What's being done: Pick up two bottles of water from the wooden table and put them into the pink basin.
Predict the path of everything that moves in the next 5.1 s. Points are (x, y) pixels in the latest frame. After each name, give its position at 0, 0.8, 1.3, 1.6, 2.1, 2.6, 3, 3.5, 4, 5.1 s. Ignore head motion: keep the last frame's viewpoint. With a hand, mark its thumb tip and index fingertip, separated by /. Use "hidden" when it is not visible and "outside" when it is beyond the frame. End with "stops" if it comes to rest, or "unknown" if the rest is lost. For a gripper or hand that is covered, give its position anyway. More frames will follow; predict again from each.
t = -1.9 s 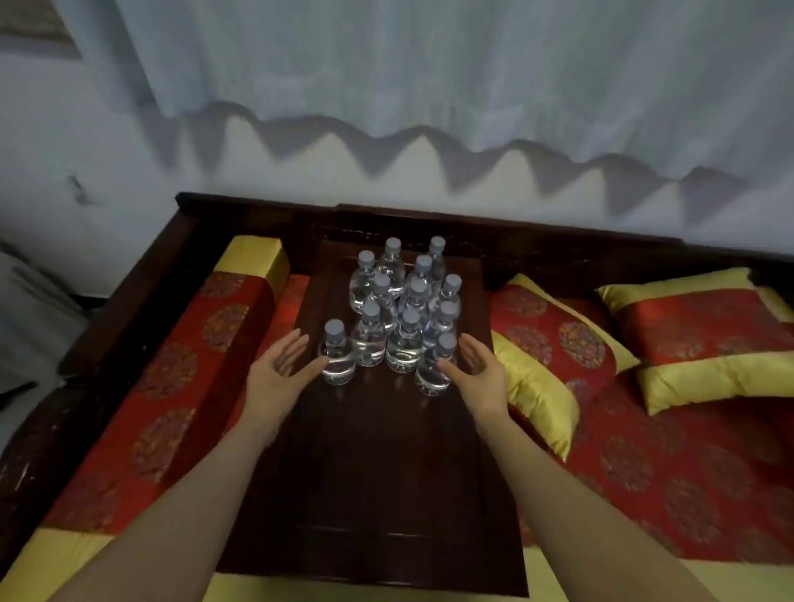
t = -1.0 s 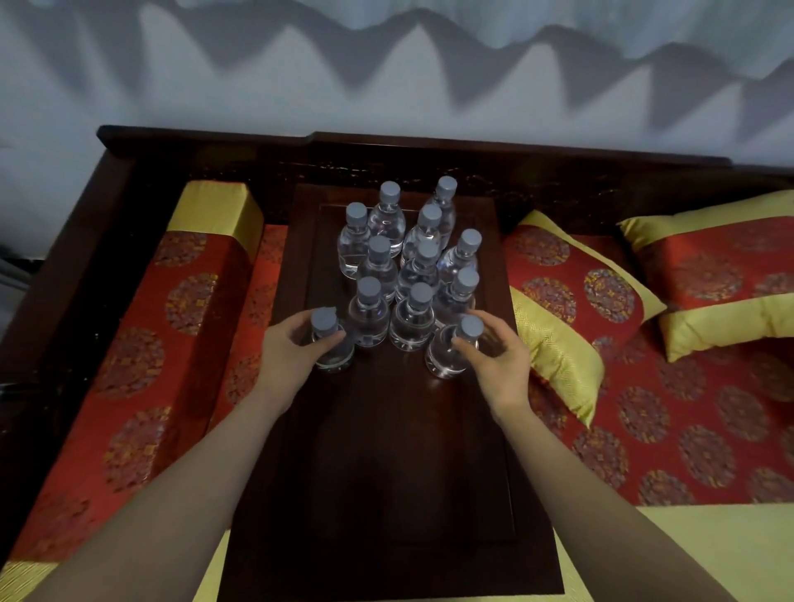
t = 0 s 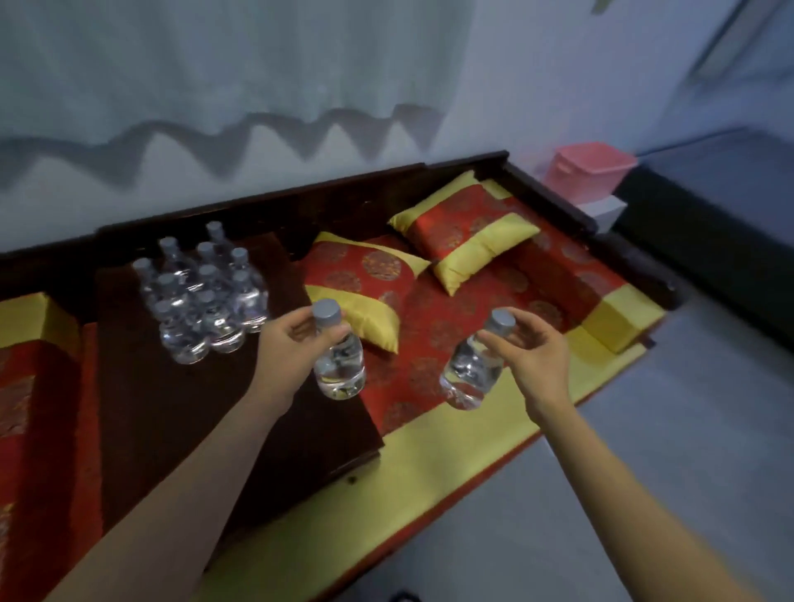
small clear water bottle with gray cap: (336, 355) outside outside outside outside outside (751, 135) (666, 118) (613, 144) (598, 161)
small clear water bottle with gray cap: (475, 364) outside outside outside outside outside (790, 148) (689, 121) (626, 145) (605, 162)
left hand: (348, 332)/(343, 313) outside outside outside outside outside (758, 124)/(741, 122) (668, 112)/(660, 108) (615, 143)/(610, 137) (601, 160)/(595, 156)
right hand: (480, 338)/(495, 316) outside outside outside outside outside (793, 136)/outside (693, 113)/(695, 103) (630, 137)/(631, 132) (609, 156)/(610, 153)

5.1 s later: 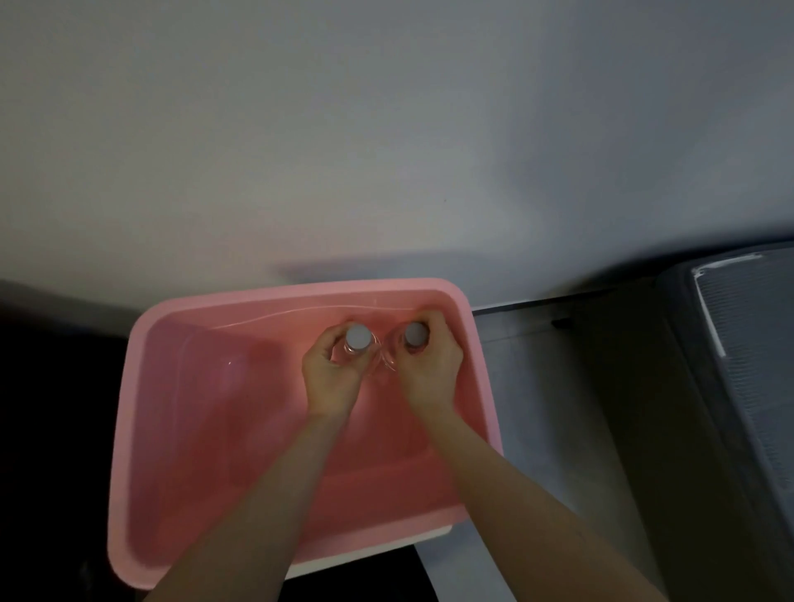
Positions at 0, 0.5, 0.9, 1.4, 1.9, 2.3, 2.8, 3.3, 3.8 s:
left hand: (374, 348)/(359, 327) (378, 358)/(356, 334) (375, 365)/(348, 320) unknown
right hand: (400, 346)/(410, 336) (392, 346)/(408, 329) (411, 345)/(415, 309) (297, 155)/(320, 70) unknown

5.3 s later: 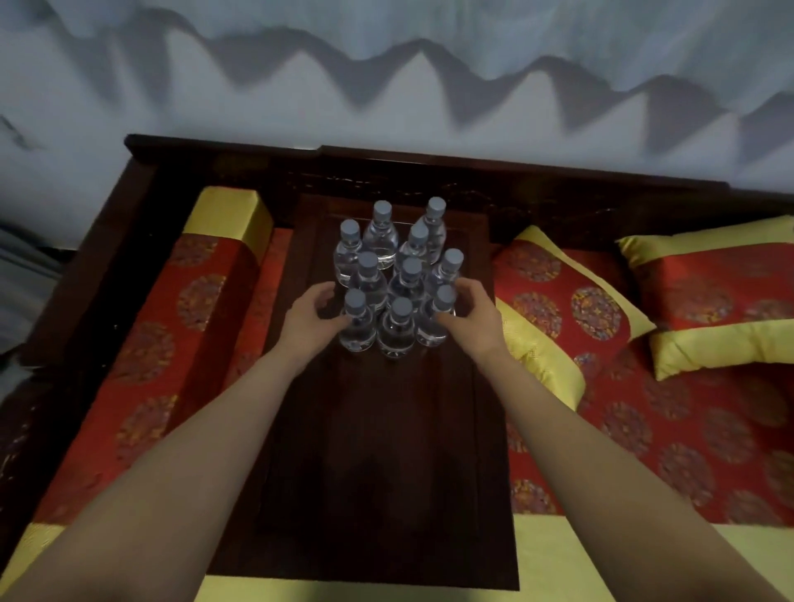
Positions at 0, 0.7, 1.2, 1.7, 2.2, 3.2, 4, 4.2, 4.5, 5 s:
small clear water bottle with gray cap: (356, 323) (357, 318) (352, 317) (382, 352) (527, 514) outside outside outside outside outside
small clear water bottle with gray cap: (435, 318) (436, 314) (453, 327) (492, 359) (694, 567) hidden outside outside outside outside
left hand: (353, 318)/(335, 285) (369, 316)/(362, 294) (362, 307)/(355, 285) (394, 341)/(384, 312) (550, 477)/(546, 444) outside outside outside outside outside
right hand: (434, 315)/(451, 285) (432, 313)/(437, 288) (454, 323)/(463, 303) (502, 347)/(517, 316) (696, 530)/(741, 503) unknown

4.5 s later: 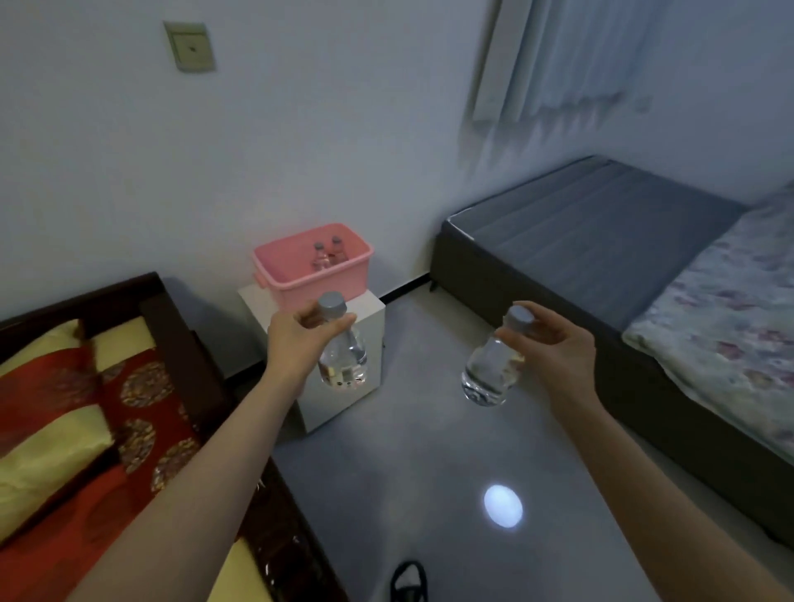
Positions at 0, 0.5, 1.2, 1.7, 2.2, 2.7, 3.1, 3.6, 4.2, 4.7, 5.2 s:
small clear water bottle with gray cap: (340, 346) (333, 253) (283, 223) (275, 242) (273, 251) (275, 266) (277, 274) (282, 273) (289, 261) (289, 261) hidden
small clear water bottle with gray cap: (495, 361) (419, 242) (330, 213) (310, 238) (298, 254) (298, 261) (298, 262) (298, 261) (307, 257) (307, 257) hidden
left hand: (355, 318)/(343, 306) (340, 234)/(331, 227) (286, 212)/(275, 209) (280, 235)/(270, 232) (278, 246)/(273, 243) (280, 261)/(273, 260) (283, 272)/(270, 269) (291, 273)/(278, 271) (257, 214)/(244, 208) (200, 138)/(161, 128) (281, 526)/outside
right hand: (497, 337)/(513, 305) (418, 221)/(423, 202) (328, 203)/(328, 186) (308, 229)/(308, 221) (297, 247)/(297, 242) (298, 255)/(296, 250) (295, 254)/(295, 255) (296, 253)/(296, 256) (297, 190)/(296, 187) (262, 125)/(244, 117) (228, 317)/(167, 297)

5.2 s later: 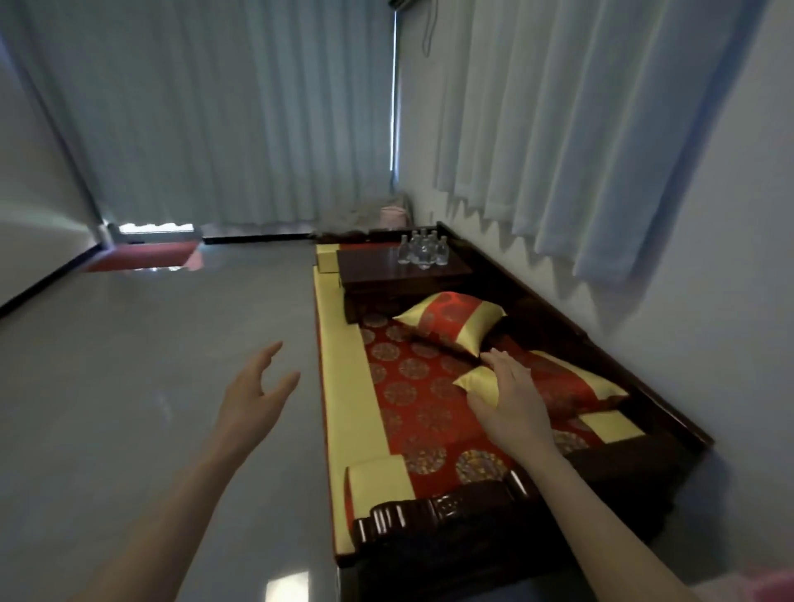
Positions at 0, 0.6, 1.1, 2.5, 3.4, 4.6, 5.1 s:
small clear water bottle with gray cap: hidden hidden hidden (384, 211) (406, 236) (382, 218) (351, 207)
small clear water bottle with gray cap: hidden hidden hidden (380, 220) (395, 233) (383, 224) (346, 202)
left hand: (297, 371)/(282, 340) (174, 277)/(164, 256) (190, 236)/(184, 224) (365, 215)/(370, 212) (409, 236)/(416, 236) (386, 220)/(391, 219) (355, 207)/(361, 205)
right hand: (468, 386)/(482, 350) (281, 289)/(296, 265) (271, 238)/(285, 225) (380, 227)/(391, 225) (397, 240)/(405, 237) (389, 231)/(396, 230) (356, 209)/(364, 209)

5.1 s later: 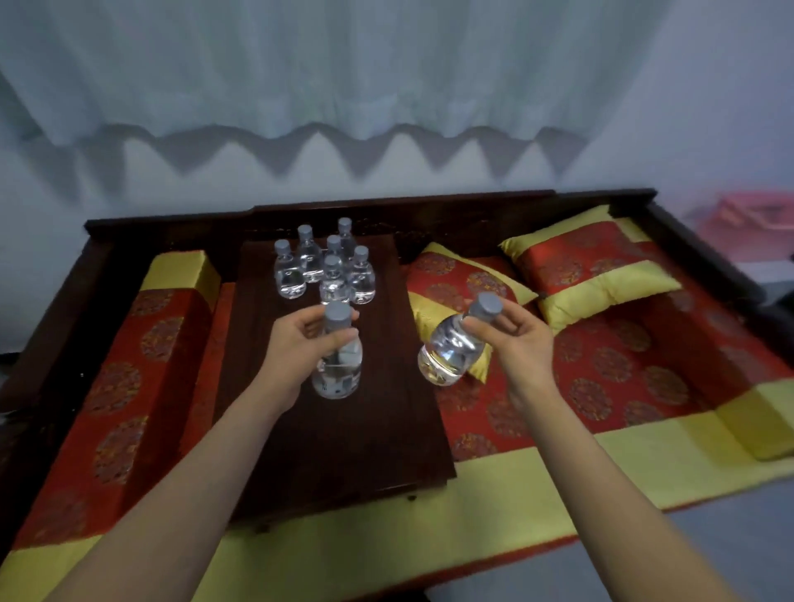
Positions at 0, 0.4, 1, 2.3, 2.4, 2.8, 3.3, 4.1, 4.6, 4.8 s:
small clear water bottle with gray cap: (336, 355) (574, 370) outside outside outside outside outside outside stops
small clear water bottle with gray cap: (457, 344) outside outside outside outside outside outside outside outside outside
left hand: (356, 336)/(353, 311) (612, 357)/(612, 329) outside outside outside outside outside outside/(791, 211) stops
right hand: (464, 325)/(478, 297) (786, 414)/outside outside outside outside outside outside outside outside outside

